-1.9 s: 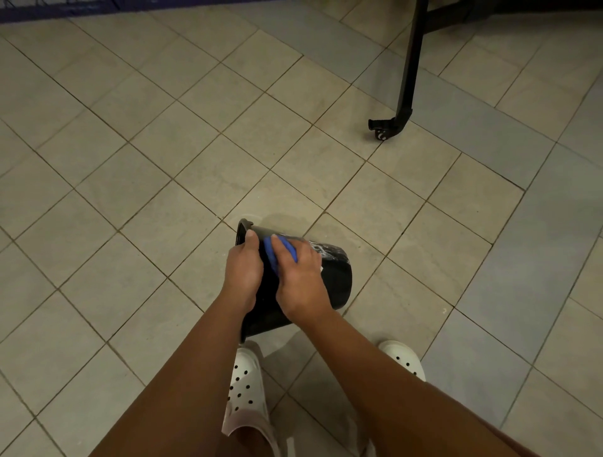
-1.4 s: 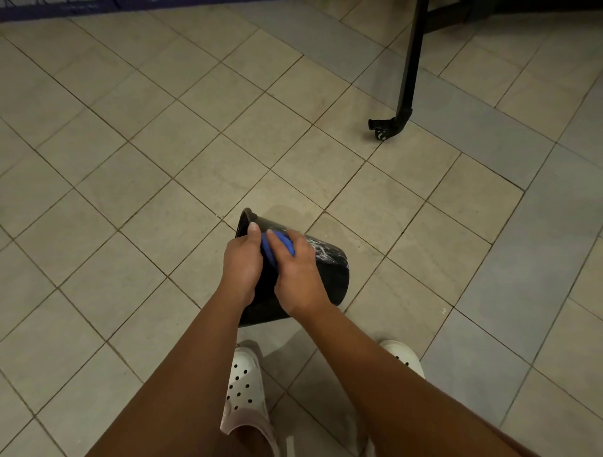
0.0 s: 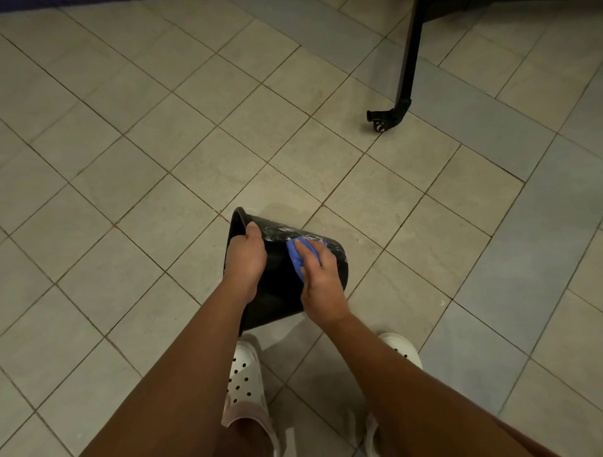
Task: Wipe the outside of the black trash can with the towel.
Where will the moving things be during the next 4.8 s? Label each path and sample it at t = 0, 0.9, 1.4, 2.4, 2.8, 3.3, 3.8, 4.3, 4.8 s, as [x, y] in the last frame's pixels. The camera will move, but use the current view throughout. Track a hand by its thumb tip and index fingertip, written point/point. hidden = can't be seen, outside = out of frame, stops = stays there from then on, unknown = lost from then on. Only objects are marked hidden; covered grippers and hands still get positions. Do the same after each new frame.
blue towel: [301, 254] [297, 259] [310, 261] [328, 272] [331, 283] [326, 287] [318, 277] [320, 276] [327, 275]
left hand: [251, 221]/[265, 236] [246, 220]/[260, 235] [243, 220]/[257, 237] [249, 231]/[251, 238] [237, 226]/[245, 235] [234, 225]/[251, 241] [236, 225]/[250, 239] [239, 228]/[250, 244] [240, 225]/[253, 236]
right hand: [302, 274]/[299, 240] [300, 267]/[296, 243] [307, 280]/[311, 243] [330, 265]/[338, 244] [334, 291]/[334, 263] [330, 285]/[334, 263] [320, 278]/[326, 250] [321, 281]/[328, 252] [332, 272]/[337, 253]

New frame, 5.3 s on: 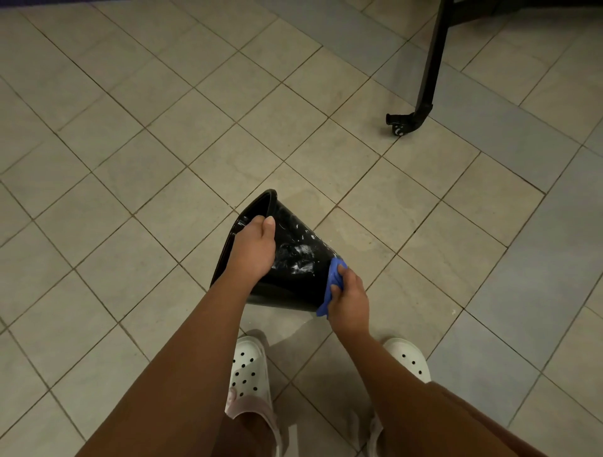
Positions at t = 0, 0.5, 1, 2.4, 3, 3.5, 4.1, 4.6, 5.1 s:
blue towel: [333, 282] [329, 280] [327, 277] [299, 278] [294, 263] [294, 269] [281, 273] [285, 277] [285, 264]
left hand: [266, 212]/[272, 228] [267, 217]/[271, 234] [270, 221]/[274, 235] [258, 218]/[264, 232] [263, 220]/[268, 237] [258, 221]/[266, 235] [266, 223]/[273, 241] [260, 233]/[271, 246] [262, 229]/[281, 242]
right hand: [337, 284]/[339, 267] [334, 278]/[340, 258] [330, 276]/[338, 254] [298, 287]/[299, 263] [295, 268]/[295, 248] [292, 278]/[296, 256] [275, 297]/[267, 264] [258, 305]/[272, 277] [278, 290]/[280, 256]

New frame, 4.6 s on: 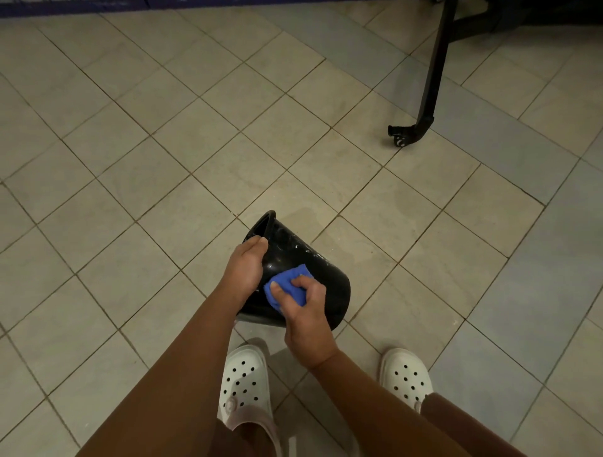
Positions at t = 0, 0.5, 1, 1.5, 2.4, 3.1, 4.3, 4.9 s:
black trash can: [288, 273] [292, 276] [288, 283] [289, 284] [291, 283] [294, 281] [284, 283] [283, 285]
blue towel: [288, 285] [289, 272] [294, 268] [300, 262] [300, 250] [324, 269] [311, 275] [311, 274]
left hand: [264, 241]/[275, 254] [266, 238]/[285, 250] [272, 226]/[293, 248] [271, 228]/[287, 248] [282, 236]/[294, 260] [282, 231]/[288, 254] [258, 231]/[269, 249] [260, 231]/[267, 257]
right hand: [261, 314]/[276, 285] [282, 299]/[283, 265] [294, 275]/[293, 260] [304, 270]/[308, 245] [307, 251]/[305, 228] [323, 275]/[335, 254] [304, 288]/[313, 259] [314, 280]/[319, 256]

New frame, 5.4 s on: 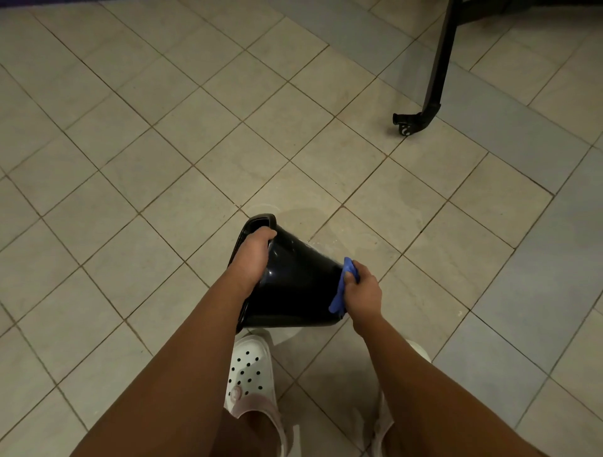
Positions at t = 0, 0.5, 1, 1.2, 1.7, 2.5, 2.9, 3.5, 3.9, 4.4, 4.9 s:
black trash can: [287, 278] [284, 287] [279, 284] [279, 282] [283, 283] [287, 280] [283, 267] [286, 264] stops
blue towel: [343, 285] [329, 287] [328, 286] [317, 279] [323, 273] [336, 289] [322, 278] [330, 280] [316, 277] [327, 279] [316, 270]
left hand: [274, 224]/[277, 237] [262, 219]/[269, 241] [262, 223]/[273, 241] [263, 222]/[277, 242] [273, 223]/[283, 246] [276, 220]/[283, 232] [268, 221]/[276, 228] [264, 225]/[273, 232] [261, 228]/[269, 232] [269, 226]/[276, 234] [266, 226]/[273, 234]
right hand: [348, 272]/[353, 259] [326, 295]/[332, 279] [330, 281]/[331, 267] [316, 284]/[319, 268] [322, 284]/[327, 269] [340, 287]/[342, 276] [324, 273]/[327, 253] [335, 271]/[337, 254] [320, 271]/[322, 251] [331, 276]/[333, 254] [319, 268]/[322, 246]

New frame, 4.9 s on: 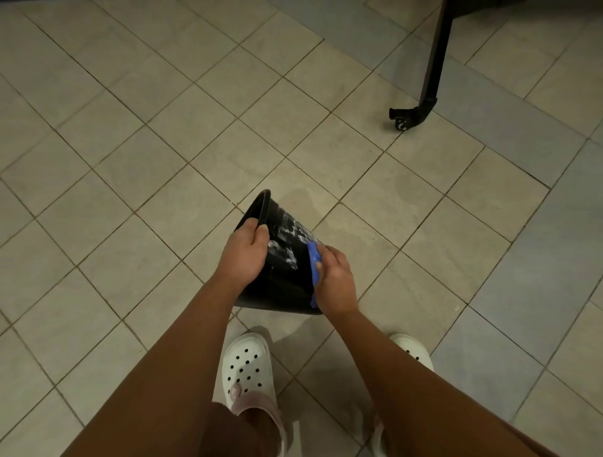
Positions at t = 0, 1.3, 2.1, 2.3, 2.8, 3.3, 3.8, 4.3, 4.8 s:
black trash can: [285, 261] [283, 264] [287, 263] [290, 267] [289, 267] [293, 249] [295, 250] [289, 254] [286, 255]
blue towel: [314, 267] [302, 260] [288, 258] [283, 254] [286, 244] [291, 246] [288, 250] [303, 260] [312, 255]
left hand: [262, 223]/[269, 231] [268, 221]/[279, 238] [263, 220]/[277, 237] [265, 220]/[280, 238] [274, 227]/[289, 240] [263, 199]/[288, 225] [265, 211]/[284, 231] [250, 213]/[270, 227] [246, 213]/[261, 226]
right hand: [317, 264]/[319, 243] [305, 252]/[308, 234] [286, 268]/[289, 243] [283, 261]/[279, 237] [293, 254]/[288, 225] [291, 258]/[290, 240] [286, 263]/[284, 240] [303, 273]/[298, 251] [305, 267]/[305, 243]

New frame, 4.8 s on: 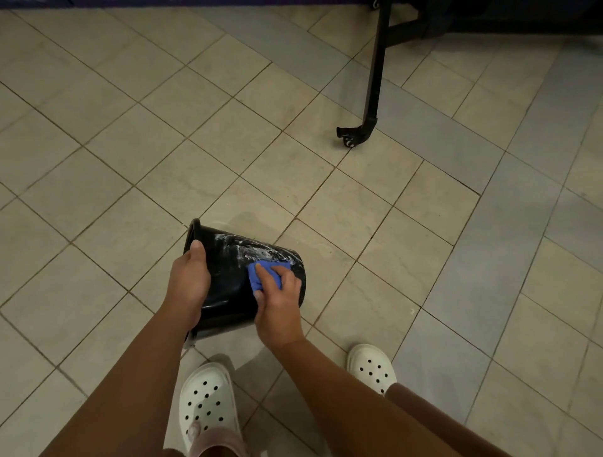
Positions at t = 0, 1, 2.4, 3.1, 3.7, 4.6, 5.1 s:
blue towel: [267, 276] [286, 281] [284, 280] [272, 284] [273, 281] [267, 286] [262, 281]
left hand: [194, 239]/[212, 250] [201, 236]/[220, 248] [199, 240]/[216, 257] [209, 235]/[222, 254] [213, 238]/[224, 260] stops
right hand: [260, 288]/[259, 264] [281, 291]/[284, 269] [279, 288]/[287, 261] [272, 292]/[270, 272] [273, 285]/[276, 265] [261, 300]/[266, 269] [257, 290]/[259, 267]

